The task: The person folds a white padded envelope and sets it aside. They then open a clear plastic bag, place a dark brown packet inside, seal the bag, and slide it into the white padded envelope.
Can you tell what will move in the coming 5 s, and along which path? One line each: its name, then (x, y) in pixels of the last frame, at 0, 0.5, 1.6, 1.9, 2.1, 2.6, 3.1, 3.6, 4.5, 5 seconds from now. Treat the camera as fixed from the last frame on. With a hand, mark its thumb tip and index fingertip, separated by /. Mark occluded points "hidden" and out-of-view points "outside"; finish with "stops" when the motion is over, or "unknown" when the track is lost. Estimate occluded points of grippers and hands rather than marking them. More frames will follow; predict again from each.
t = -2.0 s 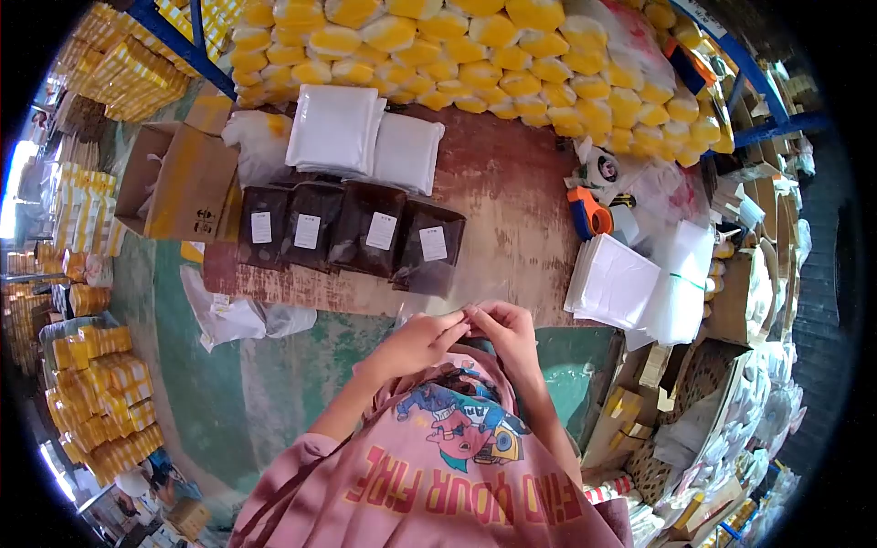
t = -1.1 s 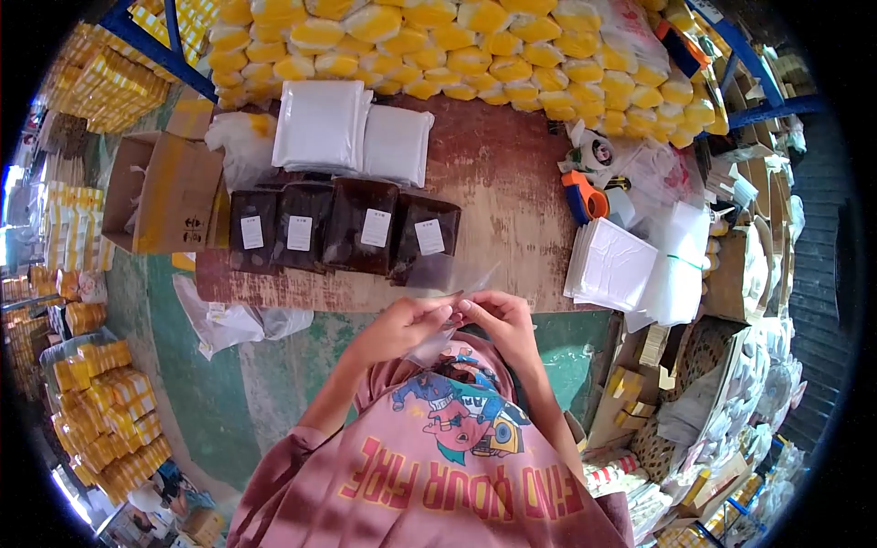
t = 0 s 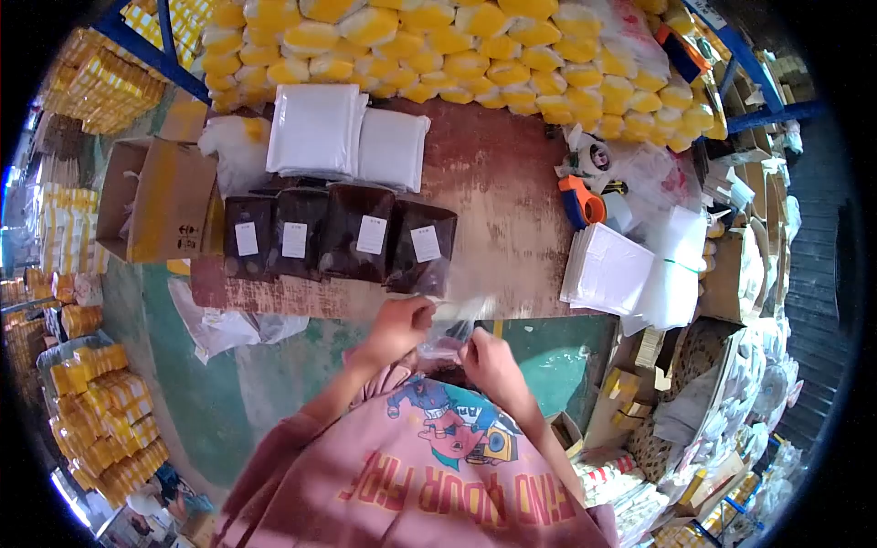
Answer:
clear plastic zip bag: (452, 326) (454, 278) (455, 267) (458, 292) (459, 305) (543, 171) (467, 171) (457, 176) (457, 171) (462, 177)
dark brown packet with white label: (422, 248) (422, 248) (422, 248) (422, 248) (422, 248) (422, 248) (422, 248) (422, 248) (426, 252) (442, 267)
left hand: (434, 310)/(432, 311) (456, 320)/(452, 319) (434, 329)/(442, 311) (420, 318)/(430, 301) (416, 313)/(418, 302) (448, 165)/(450, 124) (426, 195)/(424, 187) (406, 198)/(409, 179) (410, 193)/(414, 185) (428, 206)/(432, 199)
right hand: (466, 342)/(476, 345) (479, 305)/(490, 310) (483, 303)/(495, 281) (478, 328)/(476, 318) (493, 331)/(496, 326) (598, 235)/(611, 240) (482, 216)/(482, 216) (460, 223)/(464, 219) (434, 237)/(449, 216) (469, 252)/(477, 240)

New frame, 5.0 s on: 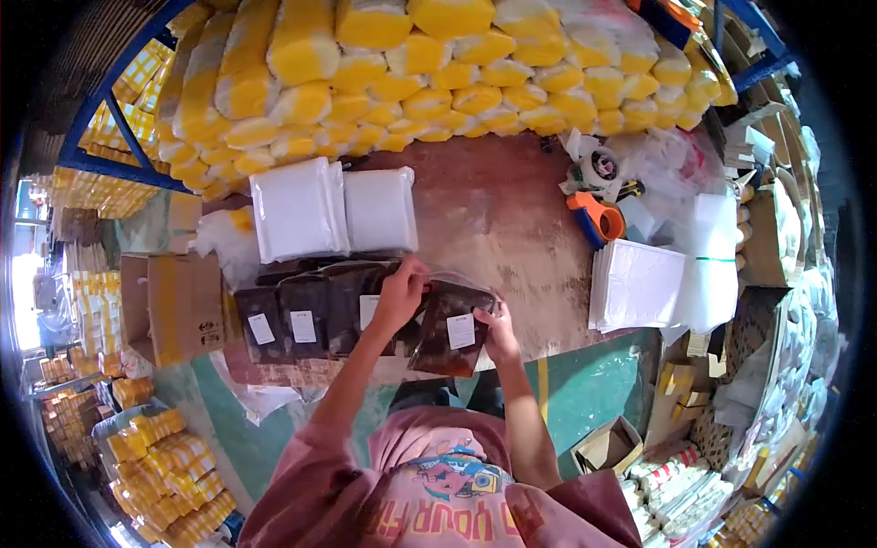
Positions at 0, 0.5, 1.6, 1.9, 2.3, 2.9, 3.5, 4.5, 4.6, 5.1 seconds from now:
clear plastic zip bag: (452, 233) (488, 267) (514, 330) (514, 337) (496, 341) (491, 340) (487, 337) (483, 327) (485, 316) (470, 323)
dark brown packet with white label: (451, 329) (472, 356) (486, 430) (491, 428) (485, 423) (480, 424) (479, 424) (475, 415) (476, 416) (469, 420)
left hand: (421, 275)/(424, 266) (450, 315)/(454, 285) (493, 407)/(481, 347) (499, 410)/(482, 345) (468, 425)/(459, 349) (466, 426)/(453, 344) (478, 455)/(453, 355) (442, 356)/(418, 325) (445, 355)/(434, 327) (447, 387)/(445, 352)
right hand: (475, 312)/(483, 293) (504, 334)/(498, 323) (546, 369)/(560, 350) (557, 352)/(560, 342) (550, 368)/(554, 360) (550, 376)/(547, 360) (546, 371)/(545, 358) (547, 367)/(546, 355) (547, 367)/(547, 358) (512, 385)/(534, 373)

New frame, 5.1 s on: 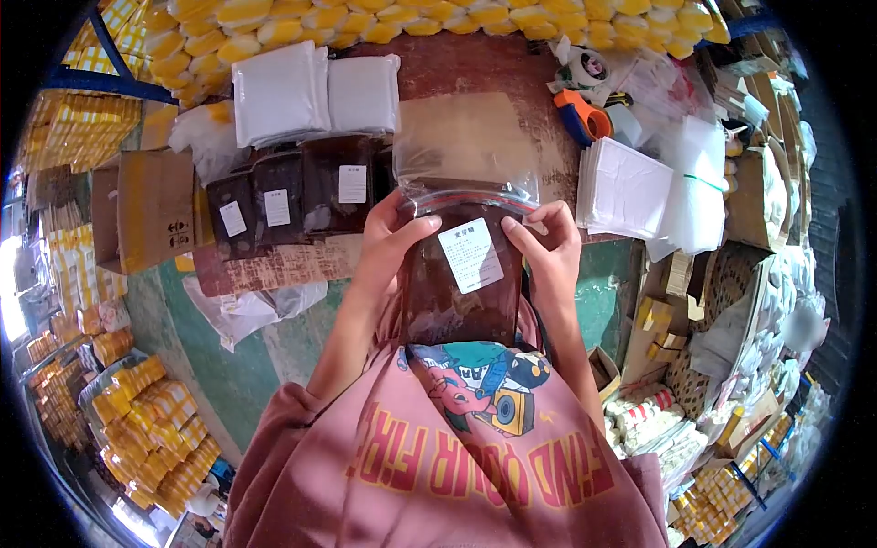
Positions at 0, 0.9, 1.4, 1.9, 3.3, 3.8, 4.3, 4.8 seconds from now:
clear plastic zip bag: (463, 148) (458, 160) (455, 161) (452, 165) (457, 174) stops
left hand: (436, 222)/(434, 187) (433, 300)/(433, 202) (424, 322)/(412, 218) (415, 318)/(415, 228) (455, 310)/(424, 218) (458, 299)/(419, 227) (483, 318)/(431, 219) (446, 265)/(420, 228)
right hand: (510, 223)/(534, 213) (499, 252)/(503, 221) (501, 255)/(503, 230) (503, 251)/(502, 229) (502, 256)/(499, 239) stops

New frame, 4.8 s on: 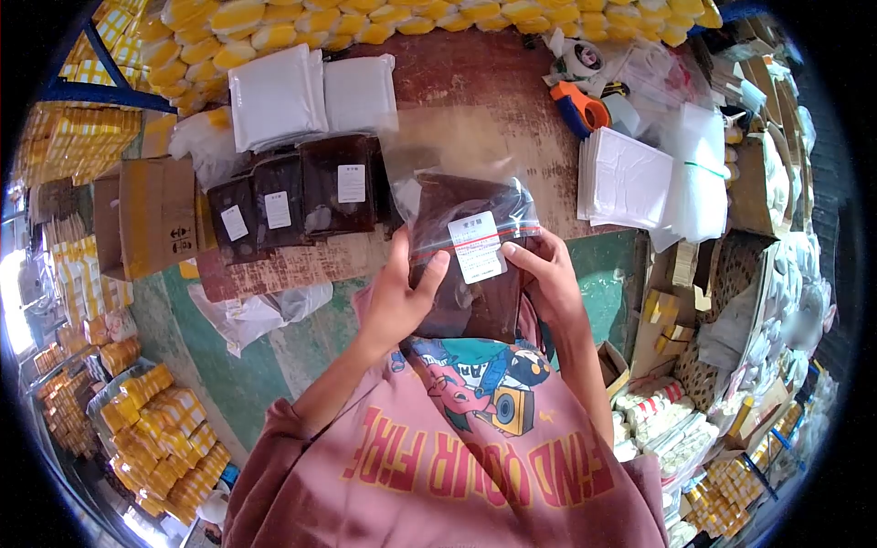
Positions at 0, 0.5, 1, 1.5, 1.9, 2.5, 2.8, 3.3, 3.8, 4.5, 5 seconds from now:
clear plastic zip bag: (456, 167) (453, 168) (461, 157) (461, 160) (459, 160) (455, 153) (454, 152) (469, 135) (563, 122) (594, 155) (572, 173)
dark brown packet with white label: (466, 256) (463, 259) (469, 248) (468, 244) (464, 241) (460, 230) (459, 223) (475, 217) (558, 216) (594, 230) (576, 199)
left hand: (445, 258)/(418, 222) (445, 327)/(423, 226) (438, 313)/(415, 225) (430, 293)/(424, 218) (432, 294)/(419, 222) (420, 266)/(408, 212) (443, 250)/(406, 201) (461, 256)/(423, 202) (527, 274)/(486, 189) (600, 221)/(570, 189) (583, 272)/(546, 207)
right hand: (507, 246)/(502, 230) (492, 289)/(497, 234) (472, 301)/(502, 236) (488, 268)/(499, 229) (472, 282)/(494, 232) (502, 250)/(495, 217) (490, 253)/(491, 222) (492, 260)/(507, 220) (643, 245)/(596, 204) (605, 272)/(598, 220) (598, 285)/(589, 233)

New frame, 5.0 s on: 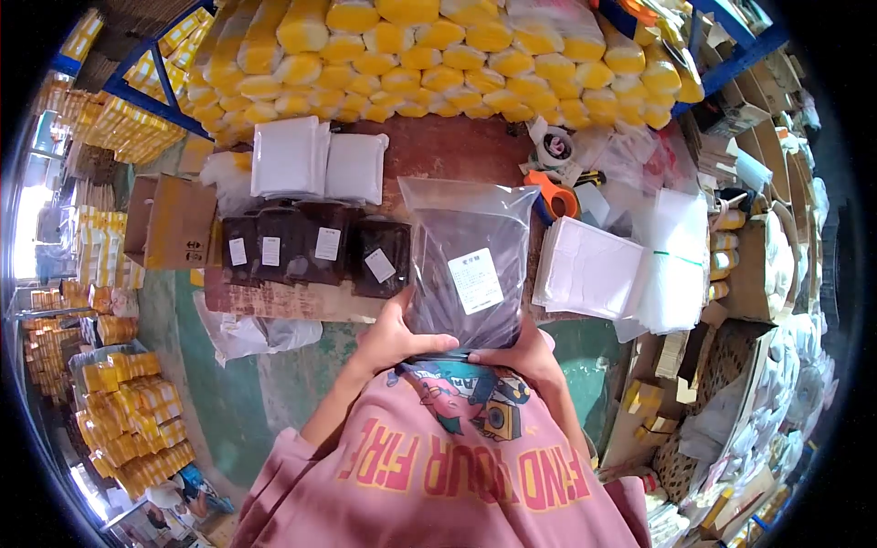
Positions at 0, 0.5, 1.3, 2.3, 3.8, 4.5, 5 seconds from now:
clear plastic zip bag: (466, 260) (471, 242) (476, 264) (467, 262) (468, 267) (457, 295) (469, 303)
left hand: (454, 343)/(442, 286) (444, 314)/(439, 275) (455, 288)/(449, 281) (439, 276)/(446, 283) (440, 284)/(440, 270) (445, 298)/(451, 300) (453, 342)/(455, 318)
right hand: (471, 357)/(483, 313) (473, 330)/(472, 292) (479, 333)/(479, 301) (479, 333)/(478, 299) (479, 343)/(477, 302) (472, 321)/(478, 320) (479, 346)/(486, 344)

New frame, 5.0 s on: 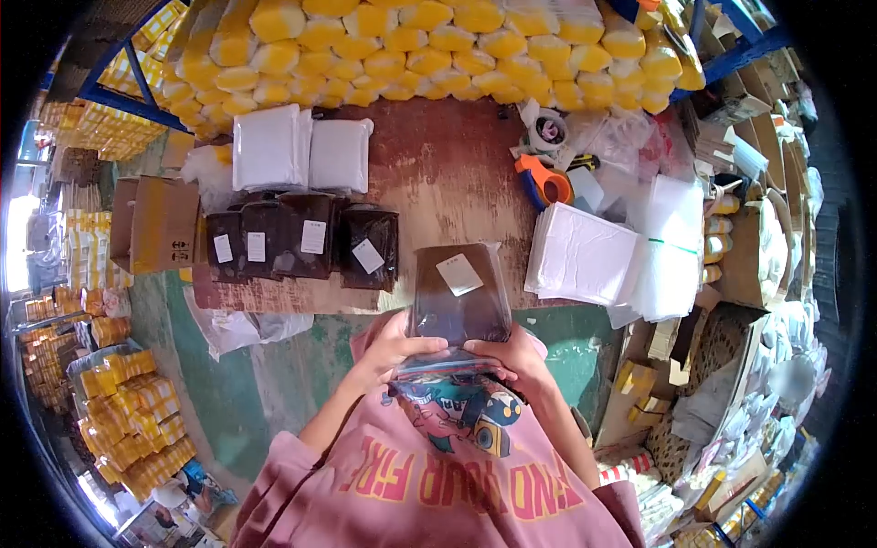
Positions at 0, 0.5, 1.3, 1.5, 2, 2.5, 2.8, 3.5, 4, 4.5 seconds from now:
clear plastic zip bag: (459, 301) (460, 311) (459, 306) (458, 303) (458, 304) (458, 301) (457, 302) (462, 295) (494, 270) (543, 296)
dark brown packet with white label: (459, 293) (460, 307) (460, 300) (459, 297) (459, 300) (458, 298) (457, 298) (463, 290) (494, 267) (543, 296)
left hand: (444, 342)/(445, 316) (444, 339)/(452, 326) (450, 310)/(445, 319) (449, 305)/(445, 316) (444, 326)/(445, 322) (444, 320)/(445, 331) (440, 312)/(431, 331) (453, 326)/(445, 301) (470, 315)/(467, 279) (504, 359)/(510, 312)
right hand: (470, 346)/(478, 343) (471, 337)/(472, 336) (467, 322)/(462, 329) (461, 320)/(459, 329) (463, 326)/(461, 333) (464, 323)/(465, 337) (459, 319)/(465, 335) (467, 335)/(466, 321) (498, 320)/(499, 303) (526, 381)/(539, 343)

